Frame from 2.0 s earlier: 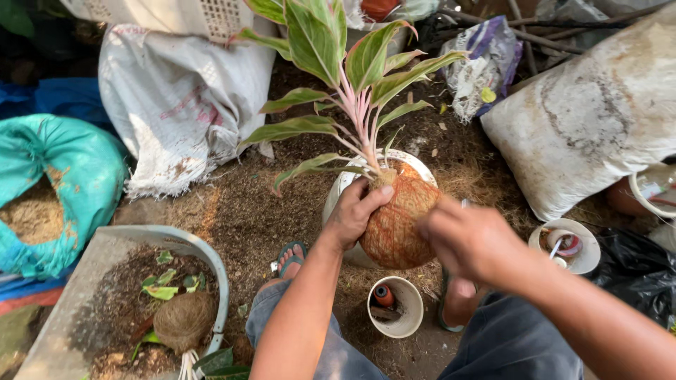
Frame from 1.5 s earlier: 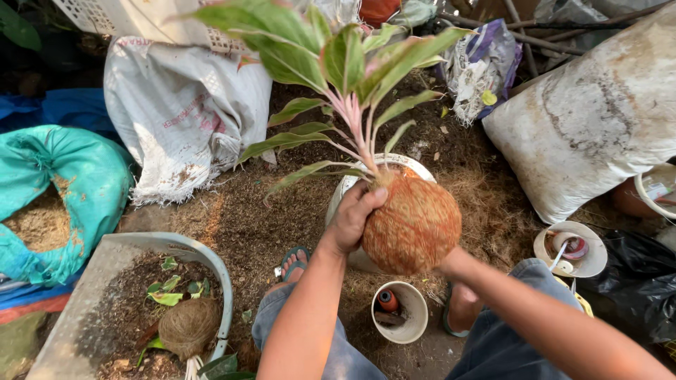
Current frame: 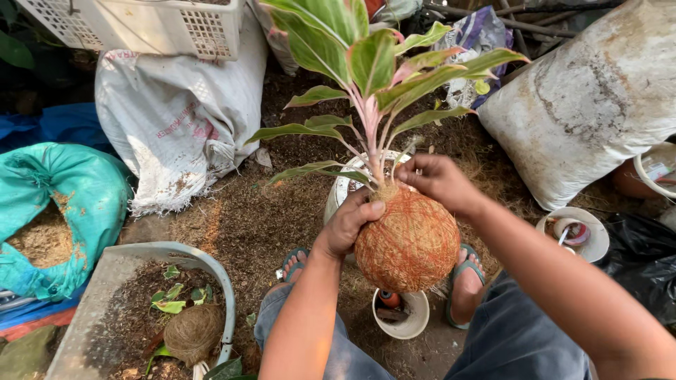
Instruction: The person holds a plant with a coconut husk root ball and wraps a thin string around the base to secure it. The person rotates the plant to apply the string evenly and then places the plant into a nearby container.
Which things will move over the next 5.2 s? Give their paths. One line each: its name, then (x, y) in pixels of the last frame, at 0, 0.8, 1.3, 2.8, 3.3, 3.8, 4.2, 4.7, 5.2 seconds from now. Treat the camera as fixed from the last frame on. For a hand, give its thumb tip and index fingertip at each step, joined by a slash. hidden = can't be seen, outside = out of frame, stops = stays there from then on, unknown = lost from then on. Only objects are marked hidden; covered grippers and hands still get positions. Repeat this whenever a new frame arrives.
pink-stemmed leafy plant with coconut husk root ball: (405, 234) (419, 246) (427, 245) (401, 224) (417, 243) (400, 211) (401, 188) (416, 189) (415, 203)
left hand: (378, 206)/(399, 191) (391, 219)/(409, 193) (395, 205)/(417, 209) (363, 205)/(385, 182) (394, 220)/(411, 196) (365, 192)/(378, 168) (391, 187)/(386, 174) (375, 170)/(391, 167) (363, 166)/(397, 166)
right hand: (399, 177)/(395, 176) (424, 181)/(420, 182) (440, 178)/(438, 183) (407, 253)/(400, 241) (421, 183)/(417, 176) (417, 263)/(410, 261) (458, 184)/(415, 177) (470, 156)/(424, 165) (475, 161)/(431, 164)

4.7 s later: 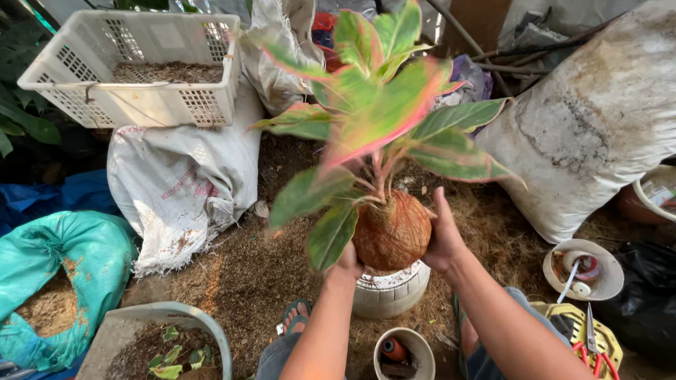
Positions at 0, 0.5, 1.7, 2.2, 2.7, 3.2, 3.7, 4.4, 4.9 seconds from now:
pink-stemmed leafy plant with coconut husk root ball: (391, 227) (389, 241) (390, 234) (379, 228) (366, 233) (355, 227) (342, 224) (323, 220) (328, 224)
left hand: (349, 213)/(366, 207) (335, 210)/(369, 207) (370, 234)/(369, 199) (328, 220)/(344, 206) (322, 225)/(341, 206) (322, 236)/(325, 206) (311, 240)/(306, 216) (301, 241)/(299, 222) (297, 239)/(305, 217)
right hand: (436, 192)/(398, 202) (439, 197)/(403, 201) (420, 217)/(405, 207) (410, 213)/(400, 186) (385, 215)/(383, 191) (368, 216)/(363, 192) (357, 220)/(361, 199) (316, 237)/(341, 199) (349, 219)/(362, 200)

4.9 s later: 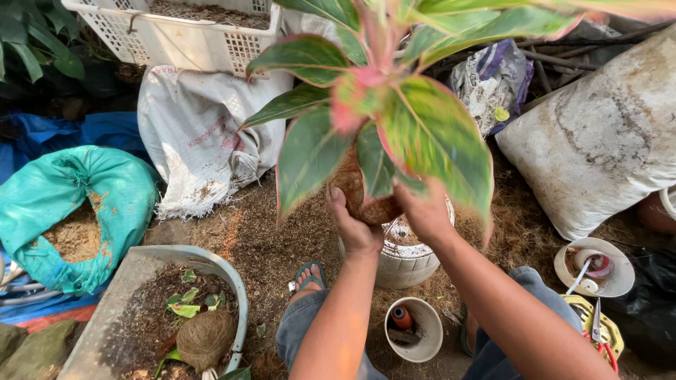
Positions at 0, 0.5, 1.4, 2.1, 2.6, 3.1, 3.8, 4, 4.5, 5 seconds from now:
pink-stemmed leafy plant with coconut husk root ball: (368, 185) (396, 195) (428, 211) (435, 215) (434, 212) (435, 215) (432, 205) (436, 204) (433, 213) (428, 203)
left hand: (336, 196)/(343, 177) (358, 198)/(371, 177) (404, 186)/(402, 172) (393, 191)/(402, 183) (386, 188)/(403, 182) (381, 193)/(399, 189) (381, 190)/(407, 181) (384, 188)/(405, 176) (378, 176)/(421, 177) (362, 197)/(396, 173)
right hand: (391, 181)/(403, 166) (434, 182)/(425, 162) (464, 184)/(439, 178) (471, 190)/(444, 186) (476, 187)/(451, 177) (477, 184)/(445, 173) (490, 178)/(465, 161) (496, 189)/(463, 171) (495, 193)/(459, 176) (512, 179)/(456, 166)

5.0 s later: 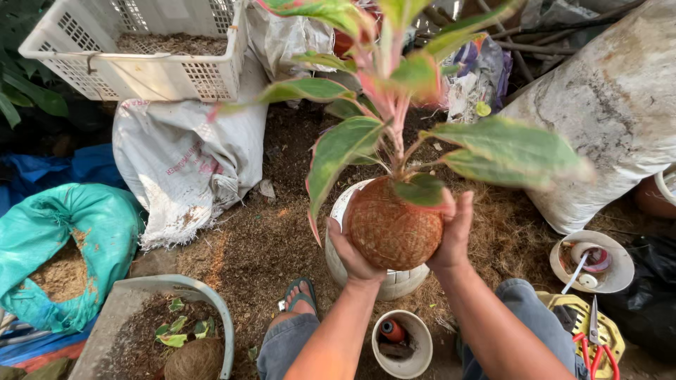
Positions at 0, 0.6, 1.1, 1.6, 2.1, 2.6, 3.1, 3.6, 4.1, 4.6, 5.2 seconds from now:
pink-stemmed leafy plant with coconut husk root ball: (393, 221) (397, 229) (392, 229) (396, 232) (400, 224) (396, 241) (392, 251) (390, 234) (392, 235) (393, 237) (382, 225)
left hand: (326, 220)/(361, 192) (333, 199)/(386, 191) (324, 218)/(368, 197) (334, 198)/(390, 192) (344, 203)/(365, 188) (350, 198)/(393, 195) (344, 202)/(394, 201) (333, 203)/(381, 197) (338, 211)/(375, 199) (350, 206)/(375, 197) (353, 201)/(371, 193)
right hand: (473, 192)/(420, 180) (465, 194)/(423, 198) (457, 200)/(424, 183) (466, 190)/(414, 190) (467, 191)/(421, 184) (447, 193)/(409, 196) (426, 209)/(413, 182) (416, 246)/(407, 195) (410, 239)/(415, 188) (398, 257)/(415, 193) (395, 242)/(396, 204)

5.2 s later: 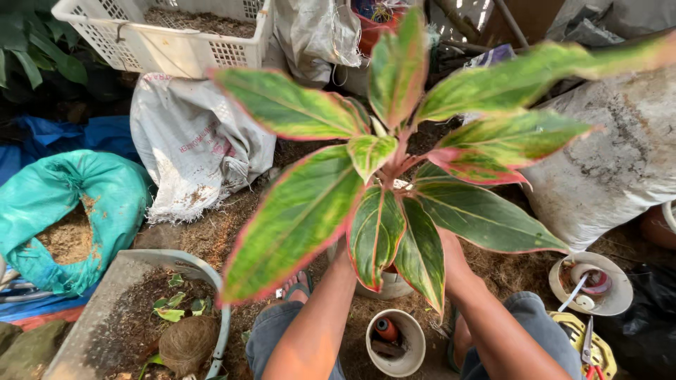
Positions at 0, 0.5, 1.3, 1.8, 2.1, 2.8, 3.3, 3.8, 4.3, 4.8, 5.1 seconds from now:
pink-stemmed leafy plant with coconut husk root ball: (389, 216) (391, 226) (404, 217) (404, 231) (403, 227) (405, 236) (398, 241) (394, 238) (408, 227) (407, 231) (409, 215)
left hand: (362, 190)/(379, 184) (354, 190)/(366, 176) (403, 221)/(393, 197) (389, 226)/(391, 189) (376, 222)/(380, 185) (367, 211)/(385, 197) (367, 215)/(385, 209) (362, 209)/(379, 199) (350, 194)/(381, 187) (367, 215)/(386, 204) (347, 204)/(372, 197)
right hand: (402, 233)/(405, 196) (422, 225)/(424, 199) (414, 231)/(423, 210) (429, 228)/(429, 201) (428, 220)/(433, 197) (427, 228)/(420, 206) (421, 243)/(415, 214) (433, 255)/(422, 220) (446, 196)/(422, 195) (460, 186)/(447, 179) (457, 191)/(423, 186)

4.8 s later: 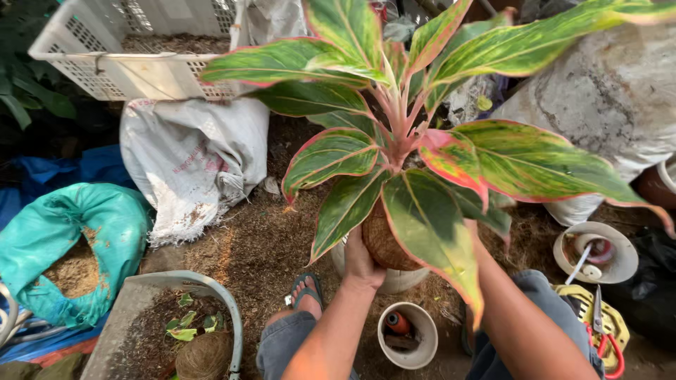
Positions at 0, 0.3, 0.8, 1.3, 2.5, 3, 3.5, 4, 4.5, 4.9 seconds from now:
pink-stemmed leafy plant with coconut husk root ball: (401, 225) (401, 209) (404, 228) (402, 223) (367, 208) (390, 213) (393, 220) (389, 200) (379, 208) (379, 206)
left hand: (358, 214)/(376, 201) (337, 207)/(362, 196) (359, 210)/(383, 201) (345, 201)/(377, 188) (322, 220)/(330, 196) (344, 212)/(366, 200) (343, 200)/(379, 190) (346, 208)/(365, 188) (325, 199)/(364, 178) (303, 207)/(350, 178)
right hand: (448, 173)/(434, 168) (445, 179)/(410, 178) (443, 183)/(416, 186) (446, 171)/(406, 180) (421, 154)/(375, 163) (439, 158)/(389, 171) (440, 155)/(400, 155) (451, 185)/(419, 172) (410, 195)/(391, 163) (388, 210)/(388, 156)

